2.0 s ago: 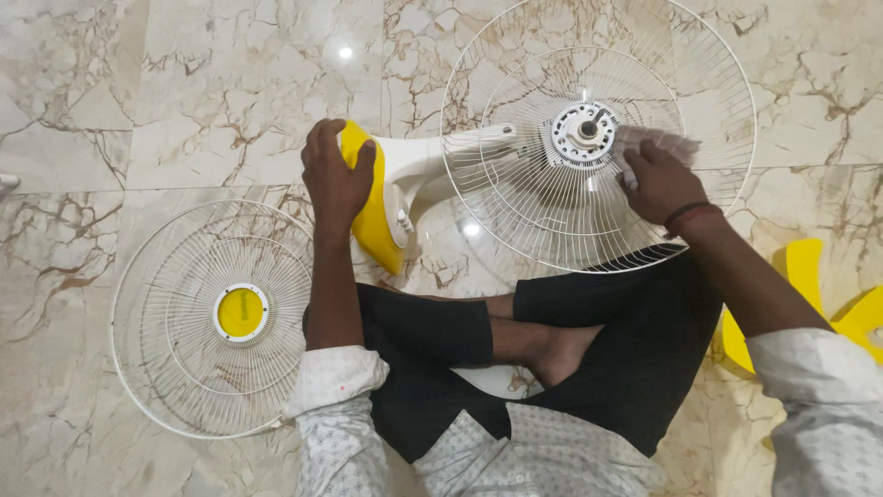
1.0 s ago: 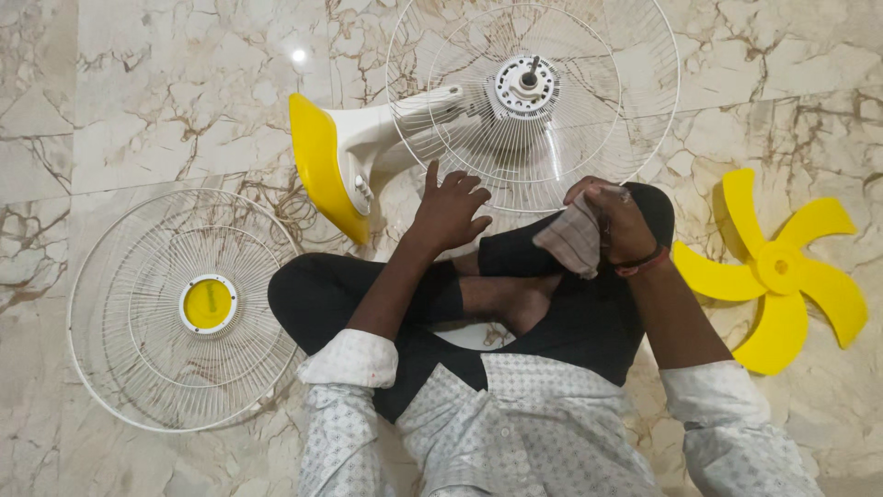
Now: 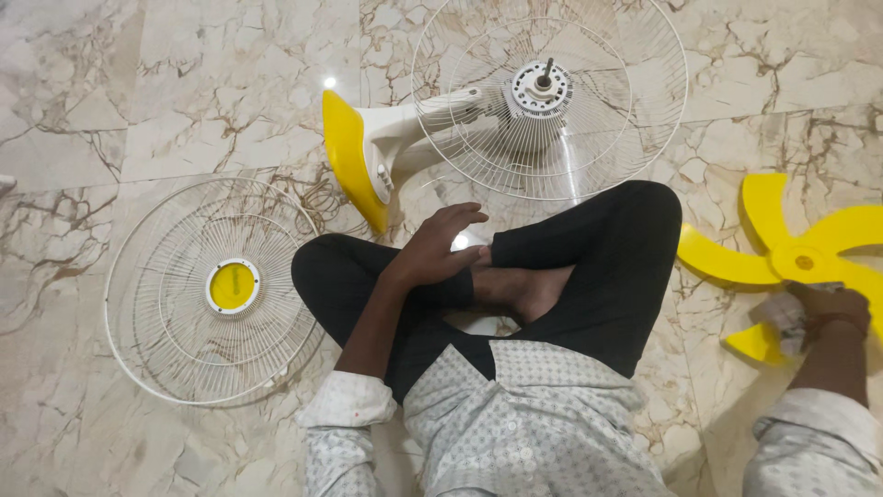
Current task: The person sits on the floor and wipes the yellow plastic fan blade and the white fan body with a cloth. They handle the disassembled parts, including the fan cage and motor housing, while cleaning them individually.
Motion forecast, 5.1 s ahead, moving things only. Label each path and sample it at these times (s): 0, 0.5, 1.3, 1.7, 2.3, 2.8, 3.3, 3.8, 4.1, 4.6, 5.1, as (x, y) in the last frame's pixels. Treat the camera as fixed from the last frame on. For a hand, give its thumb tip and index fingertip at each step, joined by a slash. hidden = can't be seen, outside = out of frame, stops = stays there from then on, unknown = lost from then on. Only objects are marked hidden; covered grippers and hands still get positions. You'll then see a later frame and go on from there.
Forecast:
yellow five-blade fan rotor: (803, 261) outside (450, 155) (461, 173) (469, 181) (479, 193) (481, 187) (470, 142) (462, 146) (453, 133) (468, 152)
grey-brown cleaning cloth: (784, 318) (689, 287) (511, 228) (586, 174) (506, 94) (493, 70) (526, 109) (515, 58) (507, 19) (491, 31) (486, 3)
left hand: (483, 253)/(485, 217) (528, 127)/(516, 93) (382, 187)/(416, 152) (446, 184)/(453, 172) (454, 199)/(456, 175) (461, 212)/(464, 193) (465, 204)/(466, 181) (457, 165)/(462, 155) (441, 164)/(444, 149) (439, 161)/(439, 163) (455, 176)/(452, 141)
right hand: (811, 222)/(868, 224) outside (507, 226)/(503, 196) (597, 142)/(608, 115) (493, 141)/(485, 104) (486, 99)/(487, 69) (495, 151)/(501, 109) (487, 98)/(494, 52) (486, 62)/(494, 17) (475, 43)/(491, 22) (465, 23)/outside

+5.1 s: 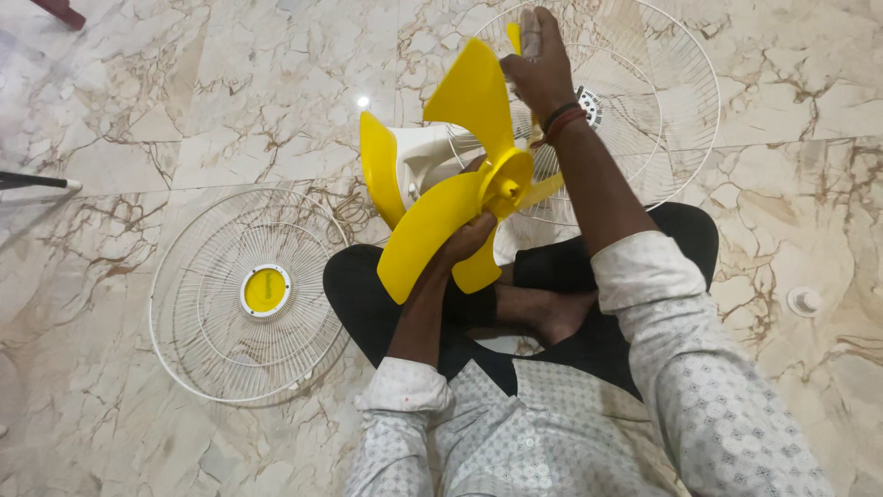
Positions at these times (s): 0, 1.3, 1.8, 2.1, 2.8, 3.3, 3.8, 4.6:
yellow five-blade fan rotor: (505, 184) (463, 175) (482, 181) (481, 204) (497, 225) (506, 221) (500, 228) (498, 217)
grey-brown cleaning cloth: (530, 41) (493, 87) (524, 28) (536, 51) (570, 115) (606, 59) (555, 86) (488, 122)
left hand: (491, 207)/(490, 173) (458, 199)/(457, 183) (471, 211)/(477, 212) (467, 218)/(472, 207) (475, 241)/(481, 218) (484, 239)/(490, 225) (478, 247)/(483, 241) (484, 238)/(487, 243)
right hand: (508, 59)/(535, 7) (510, 41)/(489, 74) outside/(525, 7) unknown

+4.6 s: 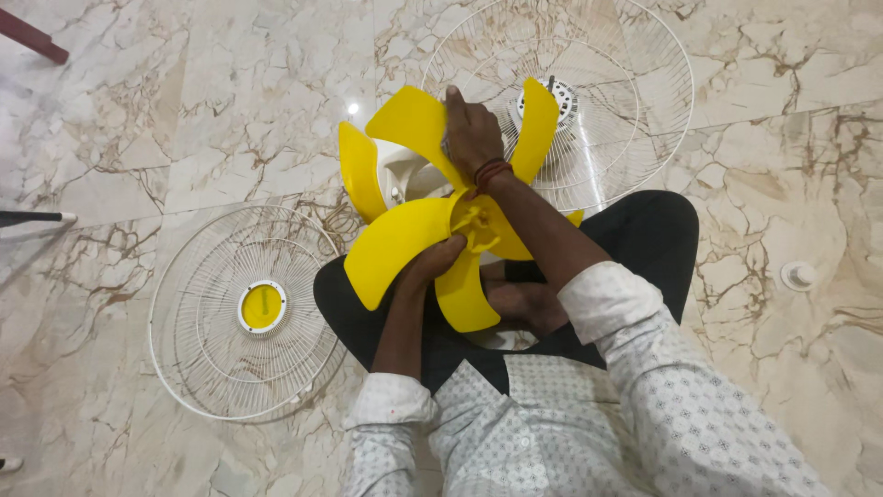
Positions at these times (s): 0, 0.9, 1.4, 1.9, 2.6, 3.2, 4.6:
yellow five-blade fan rotor: (476, 221) (503, 243) (508, 244) (492, 199) (512, 177) (435, 158) (416, 142)
grey-brown cleaning cloth: (450, 131) (506, 91) (479, 88) (477, 117) (410, 58) (527, 34) (488, 114)
left hand: (464, 244)/(468, 248) (480, 257)/(483, 252) (487, 256)/(491, 246) (482, 214)/(487, 207) (496, 182)/(490, 173) (418, 173)/(429, 170) (416, 168)/(419, 144)
right hand: (453, 86)/(449, 119) (420, 94)/(448, 110) (474, 91)/(485, 98) (464, 149)/(503, 93) (443, 67)/(425, 32) (522, 37)/(522, 16) (471, 134)/(457, 108)

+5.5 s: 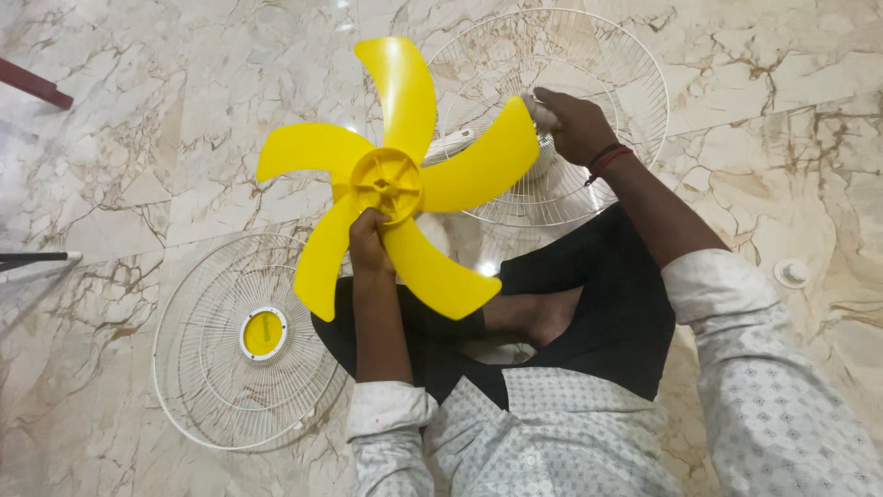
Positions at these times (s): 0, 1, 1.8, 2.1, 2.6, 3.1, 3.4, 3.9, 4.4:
yellow five-blade fan rotor: (386, 186) (411, 168) (414, 166) (396, 139) (406, 138) (419, 136) (422, 139) (407, 141) (406, 180)
grey-brown cleaning cloth: (539, 117) (477, 113) (469, 126) (452, 145) (457, 188) (442, 185) (452, 190) (453, 201) (472, 195)
left hand: (379, 213)/(385, 183) (410, 188)/(400, 161) (410, 196)/(408, 173) (402, 161)/(403, 143) (389, 148)/(407, 129) (378, 156)/(415, 130) (386, 168)/(427, 136) (402, 201)/(396, 164) (381, 194)/(394, 175)
right hand: (551, 120)/(538, 94) (459, 158)/(455, 110) (448, 169)/(439, 123) (438, 199)/(429, 152) (453, 230)/(436, 193) (438, 236)/(421, 196) (451, 245)/(431, 204) (457, 239)/(435, 228) (480, 244)/(448, 241)

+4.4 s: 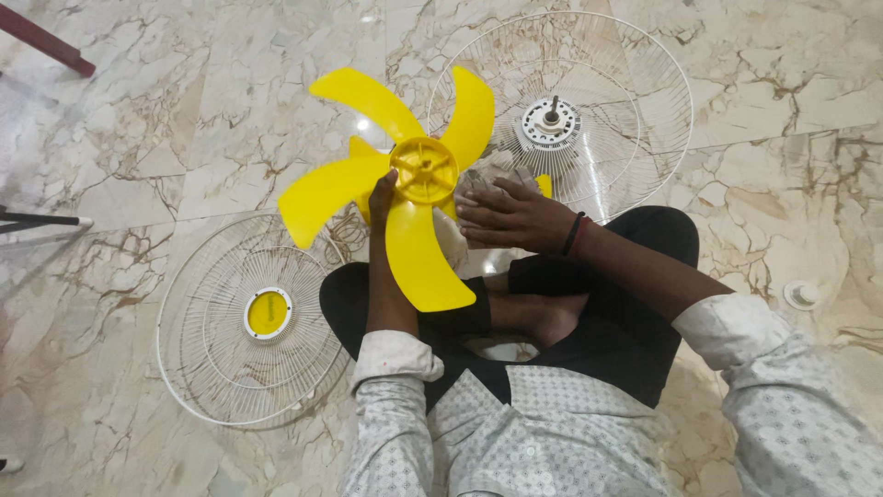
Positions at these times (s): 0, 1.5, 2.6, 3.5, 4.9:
yellow five-blade fan rotor: (422, 171) (439, 165) (400, 172) (435, 162) (434, 140)
grey-brown cleaning cloth: (490, 186) (522, 140) (541, 143) (500, 170) (565, 138)
left hand: (397, 182)/(410, 166) (421, 169)/(432, 149) (388, 192)/(367, 163) (437, 188)/(417, 161) (422, 166)/(410, 124)
right hand: (493, 236)/(462, 230) (486, 170)/(479, 144) (572, 99)/(536, 94) (499, 146)/(486, 157) (566, 86)/(553, 104)

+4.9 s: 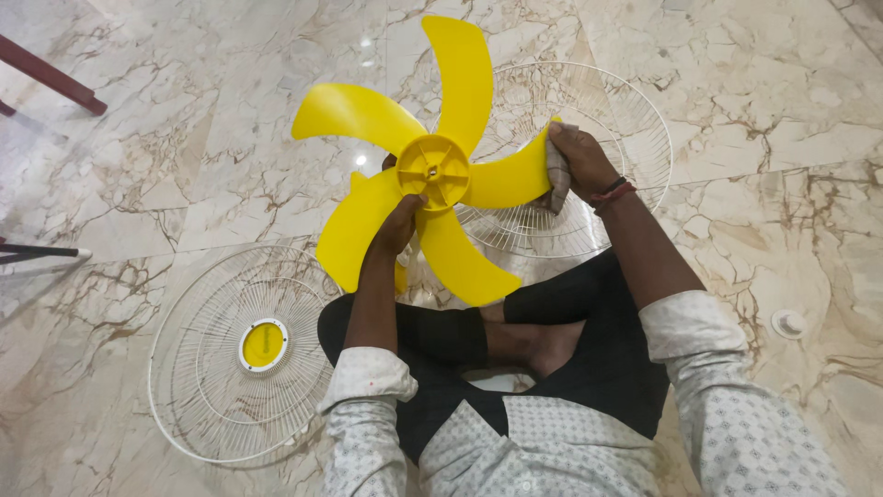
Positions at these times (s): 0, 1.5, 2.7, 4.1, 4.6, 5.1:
yellow five-blade fan rotor: (433, 173) (462, 183) (408, 169) (435, 175) (428, 165) (414, 171)
grey-brown cleaning cloth: (556, 173) (498, 201) (560, 146) (502, 170) (476, 179) (564, 136)
left hand: (422, 197)/(411, 158) (443, 188)/(442, 152) (396, 187)/(405, 176) (431, 195)/(432, 182) (424, 188)/(414, 165) (409, 192)/(408, 168)
right hand: (556, 126)/(544, 142) (485, 210)/(493, 212) (564, 154)/(571, 126) (503, 177)/(503, 165) (481, 187)/(480, 173) (556, 128)/(563, 126)

